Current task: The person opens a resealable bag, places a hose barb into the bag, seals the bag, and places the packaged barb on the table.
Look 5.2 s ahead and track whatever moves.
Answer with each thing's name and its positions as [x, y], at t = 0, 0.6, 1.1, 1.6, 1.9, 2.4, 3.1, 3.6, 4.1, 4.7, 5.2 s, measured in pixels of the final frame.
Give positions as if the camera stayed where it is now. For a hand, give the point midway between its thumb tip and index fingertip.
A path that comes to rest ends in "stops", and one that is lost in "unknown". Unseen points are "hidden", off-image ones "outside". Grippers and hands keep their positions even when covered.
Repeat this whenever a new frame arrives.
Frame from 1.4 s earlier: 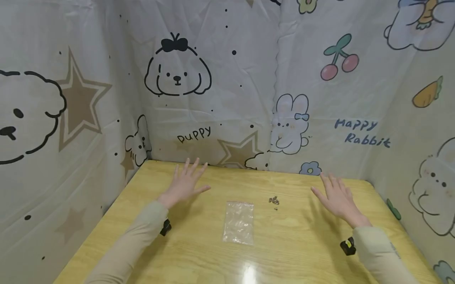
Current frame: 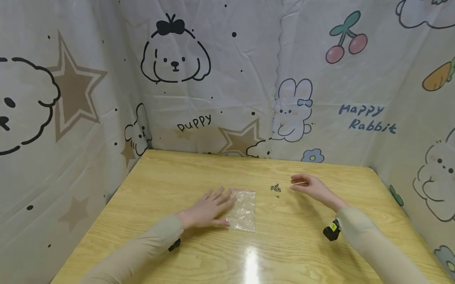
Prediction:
right hand: [289, 180] [265, 179] [253, 183] [249, 186] [248, 189] [249, 191] [247, 193] [250, 196] [251, 199] [251, 200] [253, 205]

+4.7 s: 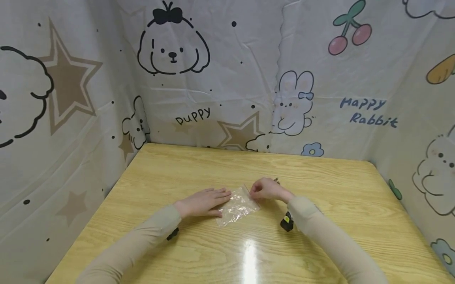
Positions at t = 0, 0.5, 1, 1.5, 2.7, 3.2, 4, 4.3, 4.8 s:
left hand: [227, 204] [228, 205] [229, 206] [229, 204] [240, 201] [244, 200] stops
right hand: [250, 195] [252, 200] [253, 200] [256, 203] [251, 198] [248, 200] stops

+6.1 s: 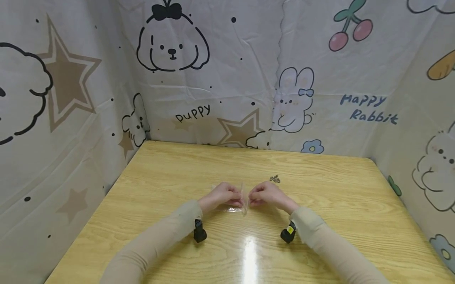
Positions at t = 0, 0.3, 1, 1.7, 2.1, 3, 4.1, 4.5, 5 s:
clear resealable plastic bag: [234, 203] [235, 202] [237, 197] [239, 196] [239, 196] [239, 196] [237, 196] [238, 193] [239, 192]
left hand: [241, 196] [242, 195] [235, 193] [232, 191] [231, 188] [239, 185] [243, 189] [243, 191] [242, 185]

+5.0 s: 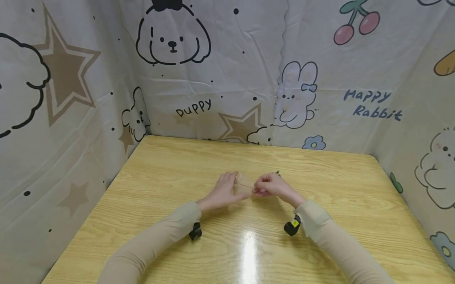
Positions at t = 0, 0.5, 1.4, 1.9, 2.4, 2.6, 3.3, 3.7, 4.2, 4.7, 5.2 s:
small metal hose barb: hidden hidden hidden hidden hidden hidden hidden hidden [277, 183] [276, 183] [268, 174]
right hand: [254, 185] [252, 186] [252, 185] [253, 185] [256, 183] [261, 178] [277, 179] [275, 181] [275, 182] [275, 183] [267, 175]

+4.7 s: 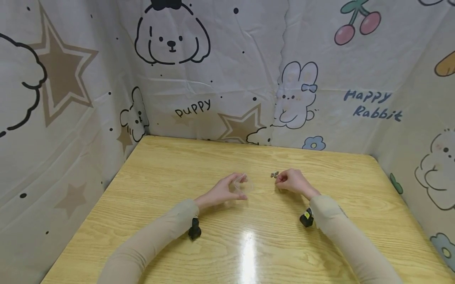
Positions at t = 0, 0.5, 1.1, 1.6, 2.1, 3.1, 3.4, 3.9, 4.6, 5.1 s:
small metal hose barb: [276, 184] [268, 175] [252, 175] [243, 180] hidden hidden hidden hidden hidden hidden
right hand: [275, 184] [267, 175] [253, 175] [246, 178] [259, 169] [278, 173] [278, 173] [277, 176] stops

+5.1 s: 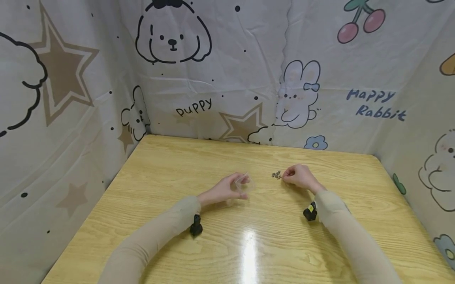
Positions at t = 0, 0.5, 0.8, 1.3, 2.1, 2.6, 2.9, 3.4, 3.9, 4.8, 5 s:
small metal hose barb: [282, 178] [269, 171] [259, 172] [249, 178] hidden hidden hidden hidden hidden hidden hidden
small metal hose barb: hidden hidden hidden hidden hidden hidden hidden [279, 173] [278, 169] [250, 178] hidden
right hand: [281, 178] [269, 171] [259, 172] [252, 177] [272, 165] [279, 169] [277, 170] [278, 172] [276, 169] [251, 176] [252, 174]

